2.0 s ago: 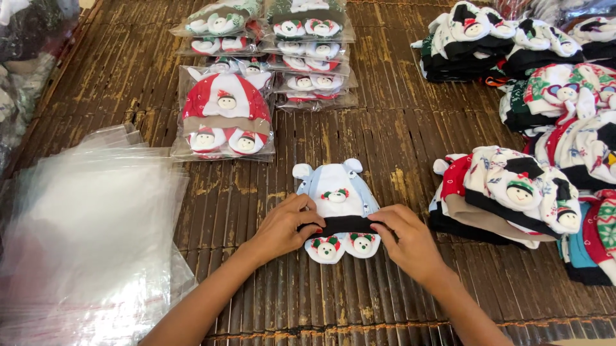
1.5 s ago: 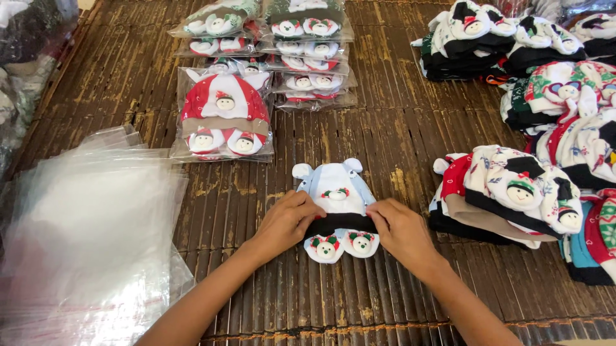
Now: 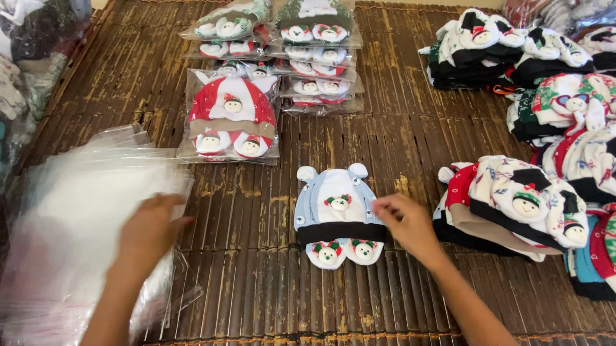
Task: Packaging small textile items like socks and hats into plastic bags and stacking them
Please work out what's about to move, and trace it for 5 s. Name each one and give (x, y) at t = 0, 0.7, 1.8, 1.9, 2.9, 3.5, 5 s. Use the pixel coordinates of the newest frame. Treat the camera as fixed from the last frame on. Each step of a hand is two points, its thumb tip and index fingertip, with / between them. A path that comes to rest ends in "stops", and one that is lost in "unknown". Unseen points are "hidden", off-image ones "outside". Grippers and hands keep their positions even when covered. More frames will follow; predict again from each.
light blue bear hat with matching booties: (339, 213) (339, 213) (339, 213) (339, 213) (342, 214) (341, 222) (350, 248)
clear plastic bag: (101, 240) (96, 245) (305, 201) (321, 188) (324, 163) (323, 157) (335, 167)
left hand: (187, 222)/(183, 200) (125, 228)/(122, 221) (337, 204)/(325, 179) (352, 248)/(344, 196) (324, 205)/(323, 204) (318, 189)/(326, 184) (338, 195)/(355, 185)
right hand: (379, 210)/(372, 203) (372, 221)/(367, 213) (335, 205)/(334, 208) (353, 196)/(352, 200) (349, 210)/(363, 206) (343, 217)/(350, 196) (341, 249)/(335, 225)

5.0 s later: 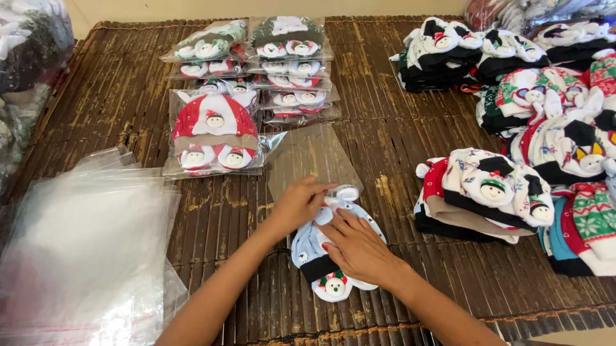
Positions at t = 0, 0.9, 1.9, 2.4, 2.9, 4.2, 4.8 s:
light blue bear hat with matching booties: (335, 245) (341, 242) (332, 207) (340, 216) (339, 214) (324, 194) (315, 165)
clear plastic bag: (311, 165) (314, 166) (314, 169) (320, 181) (318, 184) (317, 177) (317, 176)
left hand: (321, 196)/(337, 185) (322, 222)/(335, 206) (334, 229)/(344, 203) (335, 236)/(349, 212) (338, 232)/(349, 209) (340, 220)/(356, 206) (343, 216)/(360, 202)
right hand: (327, 247)/(320, 225) (370, 224)/(366, 222) (362, 215)/(359, 202) (385, 237)/(382, 218) (330, 249)/(333, 246) (333, 240)/(333, 218) (312, 191)/(304, 170)

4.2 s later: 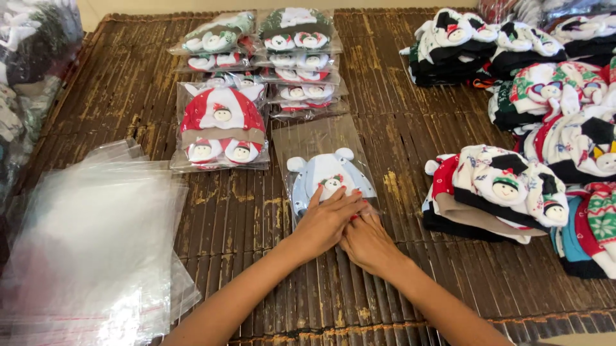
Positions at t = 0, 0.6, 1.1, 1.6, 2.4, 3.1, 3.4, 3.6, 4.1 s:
light blue bear hat with matching booties: (330, 190) (322, 161) (324, 159) (320, 160) (321, 169) (321, 171) (317, 168) (317, 168) (265, 112)
clear plastic bag: (323, 173) (323, 173) (326, 170) (323, 171) (324, 184) (321, 174) (317, 171) (317, 171) (265, 113)
left hand: (346, 217)/(363, 203) (349, 213)/(367, 199) (335, 207)/(339, 196) (295, 199)/(293, 198) (290, 211)/(289, 210) (282, 210)/(281, 202) (280, 180)/(273, 182) (288, 178)/(281, 170) (231, 140)/(222, 130)
right hand: (339, 237)/(339, 215) (318, 187)/(310, 166) (335, 218)/(328, 194) (377, 181)/(378, 183) (375, 197)/(375, 199) (368, 202)/(367, 201) (361, 189)/(370, 179) (354, 200)/(360, 183) (310, 147)/(305, 140)

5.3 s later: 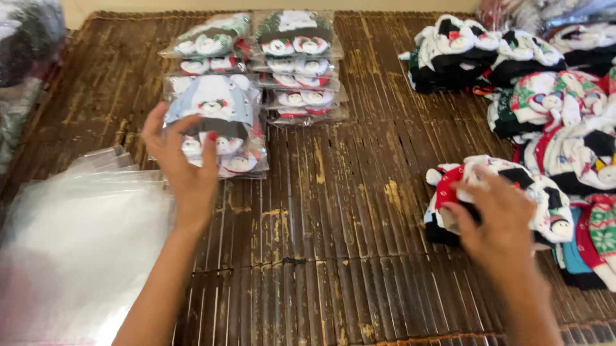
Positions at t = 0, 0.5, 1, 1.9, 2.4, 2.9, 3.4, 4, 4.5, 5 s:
white patterned snowman hat with black brim: (496, 187) (511, 180) (332, 215) (333, 216) (332, 221) (331, 209) (337, 212) (335, 214) stops
white snowman bootie with black cuff: (515, 187) (520, 180) (334, 224) (331, 237) (331, 237) (331, 237) (331, 237) (331, 237) (325, 225) (365, 206)
white snowman bootie with black cuff: (555, 213) (555, 213) (555, 213) (555, 213) (555, 213) (555, 213) (555, 213) (396, 238) (383, 213) (383, 213)
left hand: (218, 133)/(202, 117) (317, 198)/(322, 190) (301, 192)/(310, 198) (311, 210)/(314, 183) (315, 200)/(313, 201) (310, 184)/(305, 185) (306, 238)/(303, 185) (303, 231)/(297, 188) (299, 217)/(294, 200) (323, 248)/(328, 239)
right hand: (448, 207)/(459, 186) (521, 185)/(517, 174) (335, 242)/(331, 205) (364, 217)/(368, 210) (351, 199)/(348, 204) (349, 187)/(358, 190) (430, 257)/(415, 229) (410, 228)/(396, 213) (328, 242)/(325, 224) (377, 194)/(372, 194)

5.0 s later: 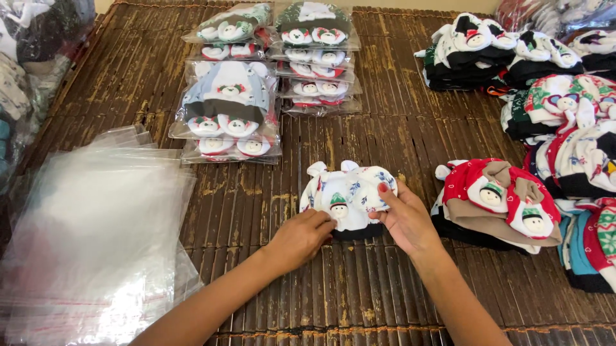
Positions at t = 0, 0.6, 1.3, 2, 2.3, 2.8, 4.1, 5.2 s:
white patterned snowman hat with black brim: (339, 201) (342, 190) (338, 189) stops
white snowman bootie with black cuff: (372, 190) (337, 222) (326, 228) (328, 223) (326, 221) (321, 226) stops
white snowman bootie with black cuff: (389, 198) (389, 198) (389, 198) (389, 198) (389, 198) (389, 198) (389, 198) (397, 228)
left hand: (328, 233)/(332, 225) (324, 197)/(324, 193) (320, 216)/(329, 205) (328, 206)/(338, 190) (323, 203)/(334, 186) (320, 207)/(329, 187) (315, 207)/(319, 198) (330, 201)/(337, 201)
right hand: (383, 183)/(379, 183) (344, 241)/(335, 224) (358, 232)/(347, 220) (348, 217)/(347, 216) (335, 217)/(341, 213) (333, 227)/(332, 224) (327, 215)/(326, 212) (412, 235)/(403, 231)

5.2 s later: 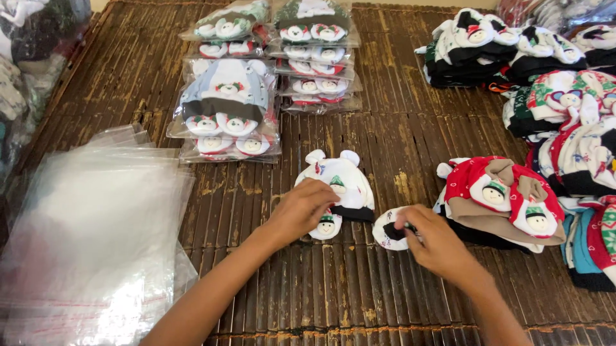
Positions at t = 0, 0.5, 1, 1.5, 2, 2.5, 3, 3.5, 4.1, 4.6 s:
white snowman bootie with black cuff: (396, 229) (392, 233) (388, 230) (349, 227) (350, 229) (353, 227) (354, 227) (354, 230) (353, 230) hidden
left hand: (328, 202)/(335, 201) (337, 217)/(344, 209) (337, 206)/(338, 208) (343, 199)/(345, 197) (346, 213)/(346, 211) (339, 220)/(345, 210) (339, 223)/(346, 214) (342, 221)/(345, 219) (337, 221)/(339, 223) (309, 225)/(309, 217)
right hand: (411, 235)/(402, 230) (401, 245)/(396, 232) (404, 251)/(391, 226) (348, 242)/(338, 224) (347, 242)/(352, 220) (364, 230)/(365, 220) (363, 236)/(363, 225) (363, 224)/(363, 225) (362, 220)/(369, 223) (338, 229)/(337, 230)

